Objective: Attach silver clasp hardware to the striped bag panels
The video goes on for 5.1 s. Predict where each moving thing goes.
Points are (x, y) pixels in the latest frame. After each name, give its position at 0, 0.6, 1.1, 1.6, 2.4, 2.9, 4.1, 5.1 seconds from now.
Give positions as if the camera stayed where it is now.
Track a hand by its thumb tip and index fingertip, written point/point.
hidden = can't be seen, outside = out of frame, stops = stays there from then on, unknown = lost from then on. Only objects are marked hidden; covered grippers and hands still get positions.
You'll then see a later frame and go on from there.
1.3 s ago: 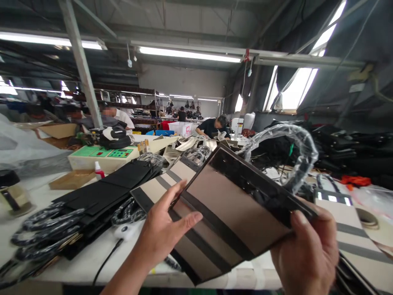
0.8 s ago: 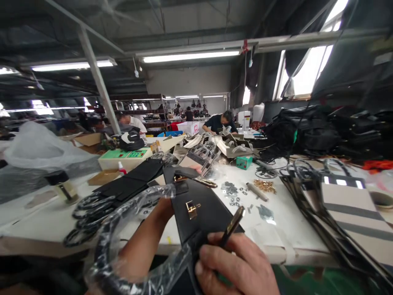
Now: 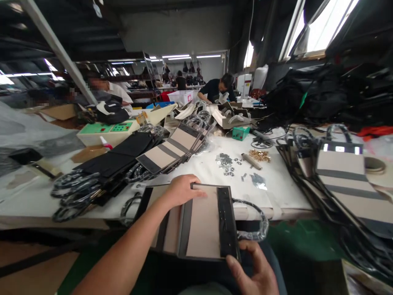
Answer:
beige and black striped bag panel with handles: (184, 221) (181, 216) (182, 218) (182, 215) (182, 213) (187, 222) (183, 209) (182, 212)
left hand: (206, 194)/(200, 186) (205, 197)/(206, 191) (215, 211)/(214, 201) (212, 213)/(213, 203) (212, 215)/(210, 201) (215, 212)/(213, 199) (218, 205)/(222, 192) (220, 205)/(221, 192)
right hand: (229, 258)/(237, 252) (226, 240)/(228, 244) (230, 250)/(227, 250) (227, 234)/(226, 218) unknown

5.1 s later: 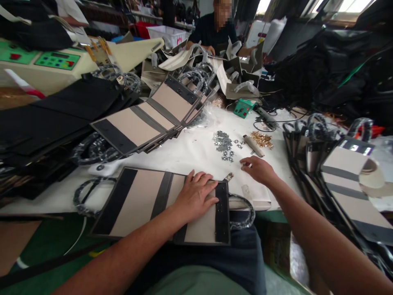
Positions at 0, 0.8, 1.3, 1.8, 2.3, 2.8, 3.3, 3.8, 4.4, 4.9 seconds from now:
small oblong silver backing plate: (243, 164) (245, 167) (224, 186) (224, 185) (228, 185) (220, 185) (220, 186) (221, 186) (223, 186) (224, 186)
left hand: (218, 200)/(219, 184) (215, 205)/(215, 189) (216, 203)/(217, 187) (217, 203)/(218, 186) (217, 203)/(218, 186) (216, 198)/(218, 186) (217, 196)/(217, 185) (219, 190)/(219, 187) stops
right hand: (243, 168)/(241, 165) (241, 167)/(245, 169) (229, 194)/(223, 187) (229, 195)/(222, 186) (229, 185)/(229, 183) (222, 184)/(224, 184) (223, 186)/(223, 188) (223, 187)/(223, 189) (227, 190)/(224, 190) (227, 189)/(224, 190)

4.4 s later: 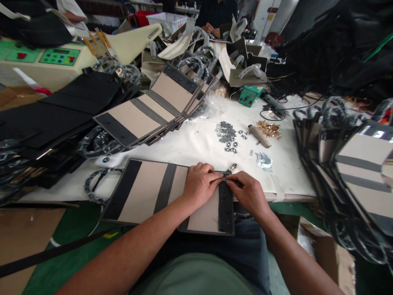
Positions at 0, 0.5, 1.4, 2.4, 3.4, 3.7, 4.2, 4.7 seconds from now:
square perforated silver backing plate: hidden hidden (234, 149) (223, 197) stops
right hand: (229, 181)/(226, 181) (229, 181)/(226, 181) (235, 152)/(235, 151) (227, 195)/(223, 196) (225, 197)/(223, 196) (227, 203)/(222, 193) (226, 203)/(223, 196) (227, 201)/(226, 192)

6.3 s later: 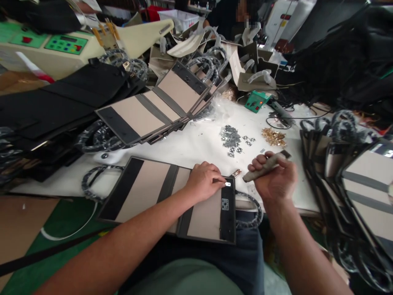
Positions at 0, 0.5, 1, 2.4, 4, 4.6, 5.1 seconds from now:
hand tool with beige wrapped grip: (267, 166) (251, 179) (242, 183) (243, 173) hidden (248, 180) (257, 188)
left hand: (225, 184)/(226, 183) (224, 185)/(225, 184) (221, 183)/(216, 178) (223, 186)/(214, 179) (224, 188)/(222, 175) (213, 240)/(231, 212) (216, 236)/(231, 213)
right hand: (280, 156)/(270, 158) (254, 166)/(251, 178) (245, 173)/(238, 183) (232, 162)/(237, 176) unknown

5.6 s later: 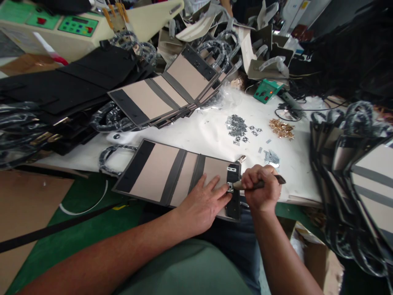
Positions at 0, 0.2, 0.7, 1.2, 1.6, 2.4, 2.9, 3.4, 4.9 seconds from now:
beige and black striped bag panel with handles: (182, 179) (182, 179) (182, 179) (180, 178) (180, 179) (183, 180) (184, 180) (185, 180) (173, 180)
hand tool with beige wrapped grip: (258, 183) (258, 183) (259, 185) (260, 184) (253, 180) (260, 186) (244, 178) (231, 172) hidden
left hand: (218, 211)/(232, 196) (219, 211)/(232, 196) (220, 209)/(232, 196) (221, 214)/(231, 196) (221, 199)/(227, 192) (219, 213)/(233, 196) (217, 212)/(233, 195) (217, 214)/(230, 197) (216, 192)/(233, 182)
right hand: (261, 170)/(263, 183) (263, 169)/(265, 182) (262, 172)/(265, 185) (255, 172)/(254, 186) (246, 170)/(242, 185) (270, 173)/(269, 183) (233, 167)/(234, 178) (218, 167)/(225, 178) unknown

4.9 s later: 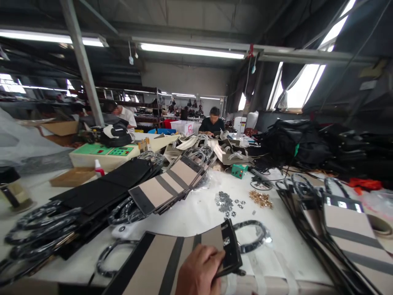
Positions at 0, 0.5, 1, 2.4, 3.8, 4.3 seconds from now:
beige and black striped bag panel with handles: (178, 266) (217, 294) outside (256, 294) (252, 292) (250, 294)
hand tool with beige wrapped grip: hidden hidden (281, 252) (247, 263) (205, 261) (230, 260)
small oblong silver backing plate: (227, 241) (230, 285) outside outside hidden outside
square perforated silver backing plate: hidden hidden outside (216, 286) hidden (218, 284)

